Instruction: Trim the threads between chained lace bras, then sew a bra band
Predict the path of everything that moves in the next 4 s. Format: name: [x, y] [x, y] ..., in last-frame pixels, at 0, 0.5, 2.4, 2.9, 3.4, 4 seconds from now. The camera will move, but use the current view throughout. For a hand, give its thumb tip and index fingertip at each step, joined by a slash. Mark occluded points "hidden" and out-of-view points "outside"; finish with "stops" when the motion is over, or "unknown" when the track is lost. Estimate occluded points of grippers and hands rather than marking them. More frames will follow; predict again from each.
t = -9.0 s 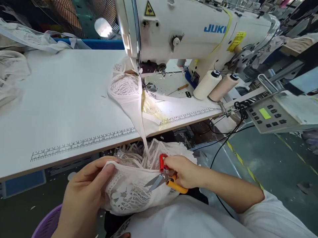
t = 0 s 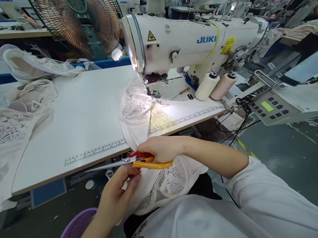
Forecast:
scissors with red and orange handles: [132, 161] [128, 162] [155, 175] [167, 174] [198, 149] [177, 178]
pale lace bra: [161, 182] [163, 180] [144, 190] [157, 184] [167, 180] [154, 197]
left hand: [138, 176]/[139, 176] [138, 171]/[137, 171] [130, 172]/[130, 184] unknown
right hand: [147, 163]/[150, 159] [145, 163]/[148, 160] [151, 197]/[164, 185] [168, 189]/[171, 177] [203, 156]/[205, 155] [182, 183]/[183, 179]

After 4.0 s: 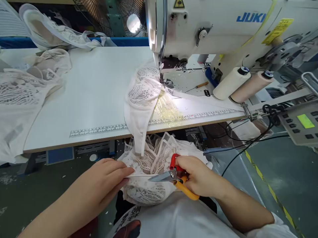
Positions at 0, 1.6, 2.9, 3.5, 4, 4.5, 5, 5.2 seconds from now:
scissors with red and orange handles: [174, 175] [193, 166] [181, 144] [173, 165] [176, 169] [184, 171] [183, 163] [182, 162]
pale lace bra: [147, 188] [154, 188] [163, 186] [148, 176] [150, 181] [155, 176] [155, 184] [155, 184]
left hand: [127, 177]/[137, 175] [154, 155]/[151, 163] [166, 153]/[165, 159] [142, 145]/[135, 144] [147, 146]/[144, 145] [146, 145]/[138, 142] [153, 150]/[150, 146] [154, 151]/[150, 144]
right hand: [178, 182]/[180, 179] [174, 176]/[177, 166] [161, 154]/[168, 146] [162, 179]/[170, 166] [164, 182]/[173, 174] [180, 177]/[187, 177] [176, 179]/[187, 167] unknown

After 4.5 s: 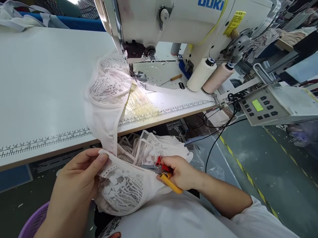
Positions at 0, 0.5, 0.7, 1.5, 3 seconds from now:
scissors with red and orange handles: [161, 171] [159, 163] [158, 163] [152, 162] [154, 164]
pale lace bra: [127, 187] [126, 197] [125, 199] [123, 192] [124, 195]
left hand: [113, 152]/[102, 151] [119, 159]/[116, 154] [121, 158]/[117, 150] [124, 157]/[115, 172] [126, 157]/[121, 167]
right hand: [158, 179]/[165, 177] [152, 183]/[164, 166] unknown

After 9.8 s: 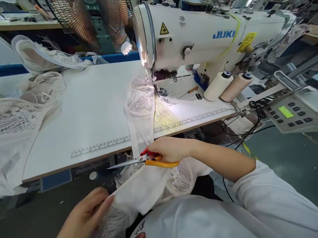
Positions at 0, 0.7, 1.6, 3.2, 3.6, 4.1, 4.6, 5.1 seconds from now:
scissors with red and orange handles: [144, 159] [131, 164] [125, 166] [157, 169] [162, 168] [187, 148] [169, 182] [184, 179]
pale lace bra: [152, 187] [163, 182] [165, 181] [145, 193] [151, 195] [153, 195] [155, 195] [158, 195]
left hand: [114, 201]/[109, 212] [137, 178]/[134, 188] [139, 173]/[137, 171] [131, 178]/[131, 184] [147, 180]/[148, 180] unknown
right hand: [154, 161]/[155, 161] [146, 170]/[149, 163] [141, 168]/[146, 163] [151, 192]/[161, 178] [166, 182]/[170, 170] [187, 158]/[187, 152] [181, 189]/[181, 183] [188, 184]/[193, 180]

